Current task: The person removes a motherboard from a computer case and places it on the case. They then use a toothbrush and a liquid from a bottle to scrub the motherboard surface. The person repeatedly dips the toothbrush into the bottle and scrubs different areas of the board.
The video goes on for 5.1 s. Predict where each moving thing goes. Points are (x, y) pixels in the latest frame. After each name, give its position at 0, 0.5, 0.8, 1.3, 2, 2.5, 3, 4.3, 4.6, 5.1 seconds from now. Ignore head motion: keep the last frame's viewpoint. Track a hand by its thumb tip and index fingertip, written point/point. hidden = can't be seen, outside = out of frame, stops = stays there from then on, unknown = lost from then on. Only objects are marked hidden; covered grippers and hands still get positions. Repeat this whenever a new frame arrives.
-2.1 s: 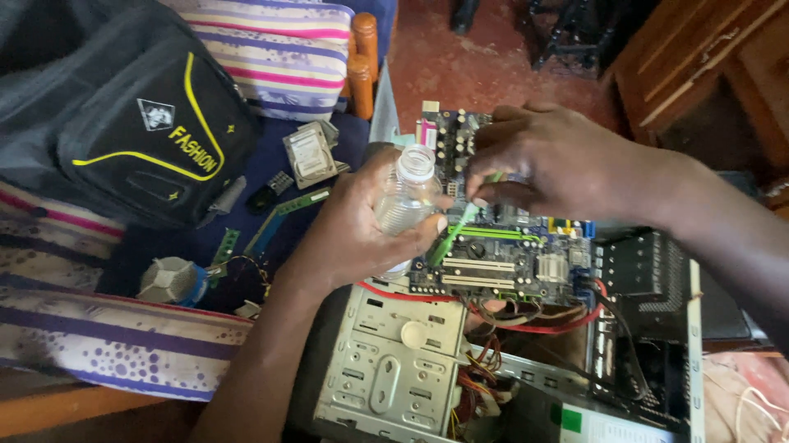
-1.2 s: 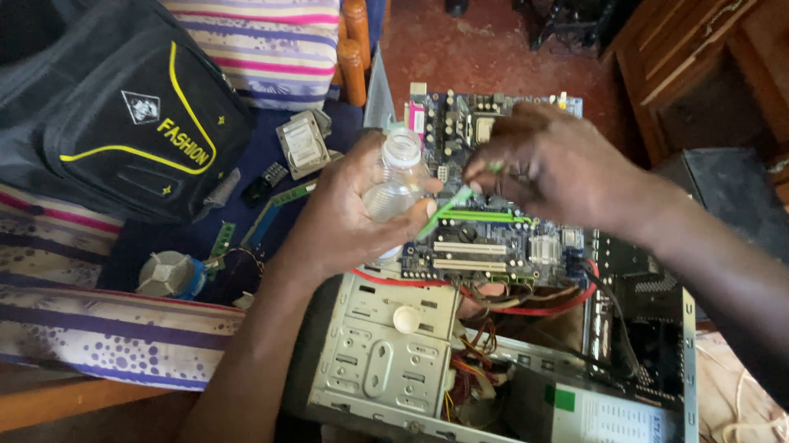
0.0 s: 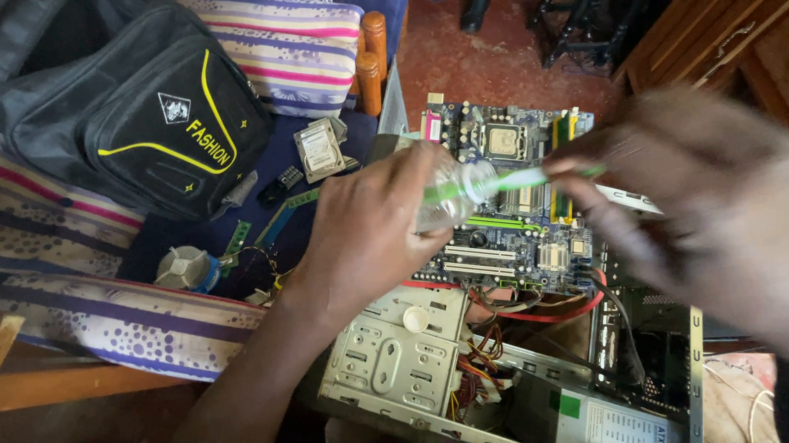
green toothbrush: (518, 180) (563, 168) (605, 159) (491, 275) (485, 295) (478, 316) (493, 305) (576, 271) (581, 269) (589, 274)
clear plastic bottle: (444, 198) (434, 198) (403, 181) (417, 185) (417, 190) (417, 193) (422, 191) (428, 196) (424, 197) (423, 201)
left hand: (447, 227)/(438, 167) (449, 218)/(427, 165) (434, 204)/(407, 157) (450, 216)/(445, 166) (450, 215)/(438, 173) (447, 212)/(445, 180) (451, 213)/(445, 173) (452, 211)/(446, 179) (455, 215)/(444, 189) (454, 215)/(442, 188)
right hand: (558, 184)/(551, 163) (599, 163)/(593, 156) (697, 165)/(693, 168) (521, 299)/(508, 292) (512, 329)/(500, 306) (504, 361)/(479, 319) (525, 346)/(520, 334) (598, 310)/(606, 303) (601, 302)/(608, 294) (605, 309)/(617, 303)

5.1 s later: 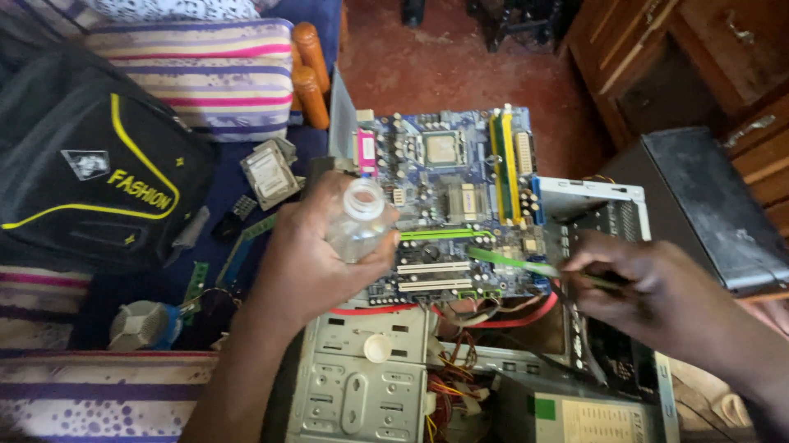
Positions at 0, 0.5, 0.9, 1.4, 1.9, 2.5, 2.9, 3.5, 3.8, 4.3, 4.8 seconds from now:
green toothbrush: (542, 269) (586, 268) (568, 275) (490, 288) (555, 174) (493, 185) (481, 169) (459, 241) (470, 227) (467, 232) (465, 242)
clear plastic bottle: (357, 226) (391, 233) (404, 257) (435, 285) (379, 249) (369, 251) (367, 246) (365, 244) (364, 243) (368, 245) (371, 249)
left hand: (393, 236)/(374, 211) (406, 255)/(395, 200) (399, 259)/(404, 225) (443, 293)/(423, 265) (403, 258)/(378, 218) (399, 256)/(364, 215) (395, 252)/(365, 230) (395, 251)/(364, 233) (394, 250)/(362, 230) (393, 253)/(360, 237) (397, 251)/(364, 236)
right hand: (563, 302)/(572, 294) (613, 291)/(606, 258) (609, 303)/(572, 272) (504, 316)/(508, 307) (586, 162)/(579, 174) (542, 195)/(519, 183) (520, 183)/(500, 173) (487, 267)/(486, 262) (492, 260)/(484, 248) (483, 264)/(482, 261) (484, 272)/(482, 272)

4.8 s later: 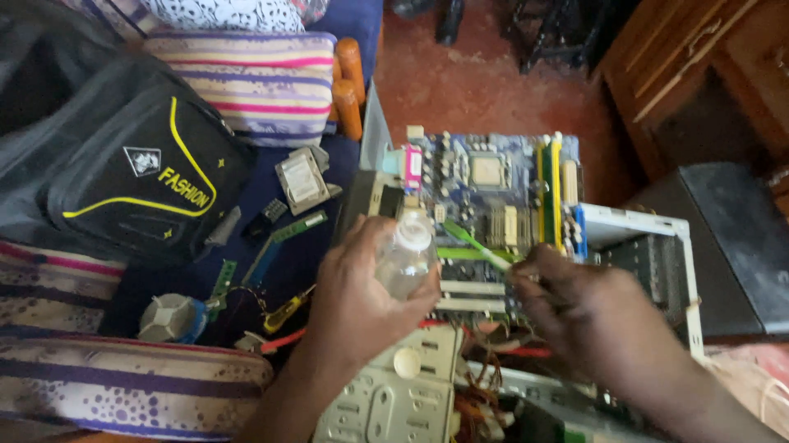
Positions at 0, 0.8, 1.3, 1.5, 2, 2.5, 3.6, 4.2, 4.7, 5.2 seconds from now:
green toothbrush: (496, 261) (492, 250) (501, 243) (497, 251) (488, 262) (592, 241) (515, 303) (614, 150) (558, 158) (553, 159)
clear plastic bottle: (404, 261) (397, 253) (398, 254) (394, 262) (396, 260) (407, 266) (456, 303) (418, 274) (399, 266) (400, 262)
left hand: (430, 266)/(399, 248) (426, 267)/(396, 240) (425, 266)/(392, 244) (426, 267)/(394, 242) (423, 267)/(392, 252) (433, 281)/(403, 230) (491, 309)/(447, 273) (443, 284)/(420, 222) (432, 272)/(404, 252) (431, 270)/(402, 253)
right hand: (514, 292)/(512, 291) (525, 262)/(514, 255) (534, 259)/(521, 256) (522, 273)/(511, 270) (523, 282)/(506, 279) (634, 261)/(622, 248) (538, 326)/(530, 310) (650, 141)/(644, 163) (587, 166)/(591, 173) (566, 187)/(572, 188)

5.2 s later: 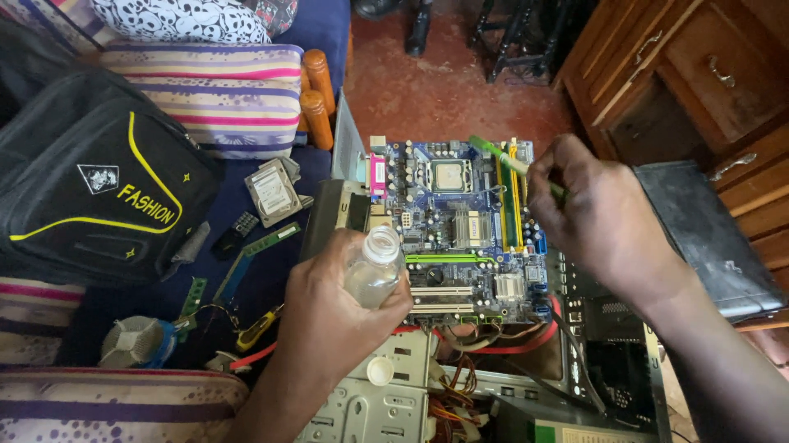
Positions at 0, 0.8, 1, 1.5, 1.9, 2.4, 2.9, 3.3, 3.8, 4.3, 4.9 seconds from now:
green toothbrush: (517, 166) (473, 167) (461, 174) (472, 162) (491, 146) (501, 144) (492, 145) (490, 156) (490, 149) (534, 142) (579, 383)
clear plastic bottle: (374, 271) (375, 270) (373, 274) (376, 265) (376, 268) (382, 270) (378, 268) (378, 269) (371, 266) (350, 273) (422, 346)
left hand: (404, 277)/(375, 262) (405, 278)/(376, 260) (404, 278)/(374, 258) (404, 274)/(373, 256) (403, 276)/(376, 255) (404, 277)/(377, 258) (400, 276)/(372, 249) (399, 277)/(371, 252) (400, 275)/(370, 254) (393, 279)/(373, 254) (482, 373)/(424, 319)
right hand: (530, 192)/(536, 193) (487, 184)/(492, 187) (479, 169)/(484, 174) (482, 180)/(492, 182) (520, 144)/(513, 148) (528, 139)/(524, 144) (536, 138)/(531, 144) (515, 151)/(521, 156) (505, 164)/(527, 174) (571, 150)/(561, 151) (638, 382)/(616, 371)

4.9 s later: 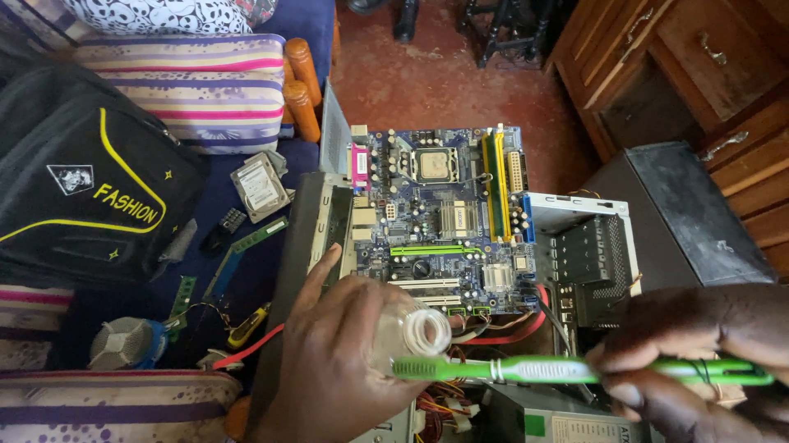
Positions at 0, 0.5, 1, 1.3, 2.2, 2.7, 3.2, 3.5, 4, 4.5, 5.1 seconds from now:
green toothbrush: (561, 370) (609, 341) (515, 315) (553, 259) (547, 278) (545, 288) (542, 273) (534, 270) (535, 276) (582, 310) (573, 304)
clear plastic bottle: (401, 340) (409, 329) (450, 316) (408, 285) (344, 264) stops
left hand: (462, 365)/(402, 312) (441, 339)/(405, 299) (457, 295)/(425, 293) (424, 296)/(404, 261) (378, 266)/(366, 233) (373, 268)/(362, 223) (377, 270)/(355, 235) (378, 268)/(355, 236) (376, 266)/(365, 226) (377, 268)/(365, 228) (376, 267)/(358, 236)
right hand: (619, 368)/(598, 357) (672, 337)/(655, 357) (526, 348)/(506, 318) (590, 261)/(575, 257) (579, 278)/(564, 276) (589, 285)/(569, 279) (586, 272)/(572, 267) (570, 284)/(560, 271) (568, 291)/(555, 278) (620, 314)/(602, 304) (610, 305)/(597, 307)

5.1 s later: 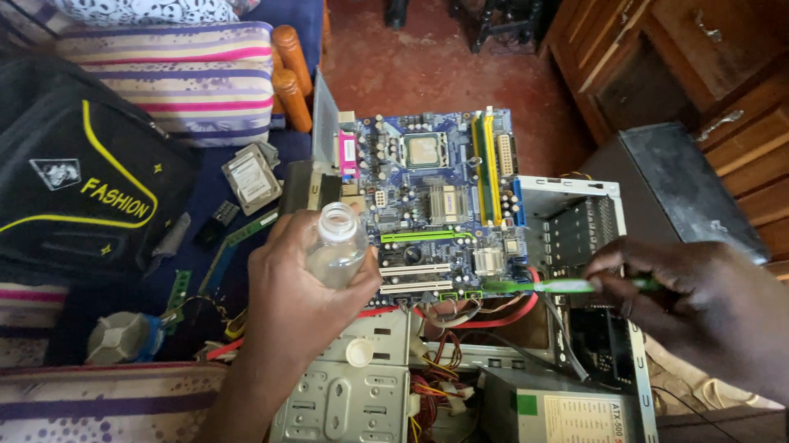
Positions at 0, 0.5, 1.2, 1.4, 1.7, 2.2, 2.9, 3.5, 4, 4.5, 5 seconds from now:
green toothbrush: (567, 285) (581, 283) (516, 281) (457, 299) (439, 298) (581, 276) (498, 237) (520, 160) (371, 184) (350, 182) (421, 190)
clear plastic bottle: (335, 250) (330, 251) (304, 256) (297, 254) (301, 256) (308, 272) (472, 275) (494, 234) (374, 262) (357, 255) (417, 258)
left hand: (370, 254)/(350, 224) (365, 254)/(353, 216) (339, 245)/(325, 239) (328, 239)/(323, 237) (335, 244)/(317, 244) (362, 276)/(348, 250) (506, 314)/(473, 241) (207, 224)/(205, 233) (247, 311)/(246, 313) (200, 294)/(196, 294) (280, 275)/(285, 275)
right hand: (603, 286)/(591, 288) (615, 283)/(600, 281) (551, 290)/(533, 279) (490, 317)/(475, 303) (471, 316)/(459, 299) (627, 286)/(617, 273) (475, 362)/(467, 316) (469, 291)/(472, 234) (363, 333)/(361, 272) (349, 314)/(364, 288) (410, 322)/(403, 259)

